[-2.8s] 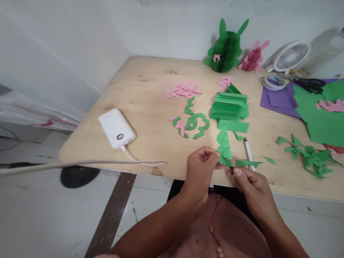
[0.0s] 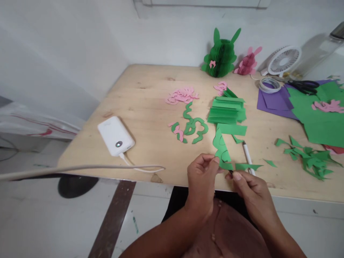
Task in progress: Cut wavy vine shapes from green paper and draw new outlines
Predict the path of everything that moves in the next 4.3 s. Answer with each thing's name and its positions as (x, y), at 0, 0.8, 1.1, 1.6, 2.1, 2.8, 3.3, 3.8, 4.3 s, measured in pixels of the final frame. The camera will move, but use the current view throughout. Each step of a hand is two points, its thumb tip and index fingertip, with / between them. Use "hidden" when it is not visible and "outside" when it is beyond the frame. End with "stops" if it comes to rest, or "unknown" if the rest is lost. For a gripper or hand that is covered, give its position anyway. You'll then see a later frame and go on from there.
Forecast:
scalloped green paper piece with drawn outlines: (222, 150) (221, 149) (221, 150) (220, 148) (220, 147) (222, 154) (220, 159) (222, 160) (222, 162)
small blue thread snips with black blades: (232, 173) (231, 172) (231, 172) (231, 171) (233, 171) (239, 162) (237, 162) (238, 164) (238, 165)
left hand: (220, 158)/(217, 163) (220, 158)/(218, 162) (220, 158)/(218, 162) (222, 156)/(219, 160) (221, 156)/(218, 161) (222, 165)/(220, 167) (224, 163)/(218, 166) (227, 165)/(218, 167) (227, 169)/(219, 169)
right hand: (232, 173)/(226, 182) (232, 173)/(226, 181) (232, 172)/(226, 181) (231, 170)/(225, 179) (233, 171)/(226, 180) (227, 166)/(227, 172) (229, 162)/(227, 171) (228, 166)/(227, 173) (229, 168)/(232, 177)

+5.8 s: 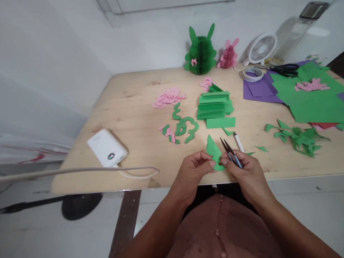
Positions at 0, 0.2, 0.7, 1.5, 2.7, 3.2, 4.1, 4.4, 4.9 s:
small blue thread snips with black blades: (232, 154) (231, 154) (230, 155) (235, 174) (230, 179) (227, 174) stops
left hand: (219, 162)/(213, 163) (219, 162)/(212, 162) (220, 161)/(212, 162) (214, 157)/(207, 159) (214, 157)/(208, 160) (215, 157)/(209, 160) (215, 159)/(209, 161) (216, 158)/(211, 161) (217, 156)/(211, 158)
right hand: (221, 159)/(222, 162) (221, 158)/(220, 161) (221, 159)/(219, 162) (236, 170)/(226, 180) (231, 172)/(220, 184) (227, 172)/(236, 193) (225, 174)/(217, 171) (225, 172)/(220, 174) (227, 168)/(236, 188)

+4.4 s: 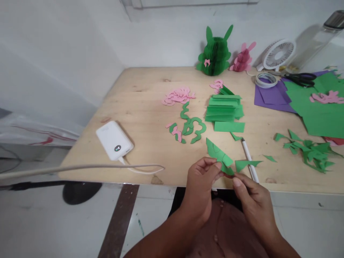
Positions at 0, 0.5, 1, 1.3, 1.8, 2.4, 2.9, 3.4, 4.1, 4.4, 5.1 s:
left hand: (225, 164)/(218, 165) (226, 162)/(219, 162) (225, 160)/(219, 162) (223, 160)/(217, 161) (222, 161)/(216, 161) stops
right hand: (231, 178)/(225, 179) (233, 174)/(241, 197) (235, 173)/(240, 194) (233, 174)/(241, 195) (232, 175)/(227, 184) (232, 175)/(226, 183) (231, 176)/(237, 194) (231, 175)/(240, 195) (231, 175)/(229, 188) (232, 175)/(230, 189) (230, 174)/(228, 186)

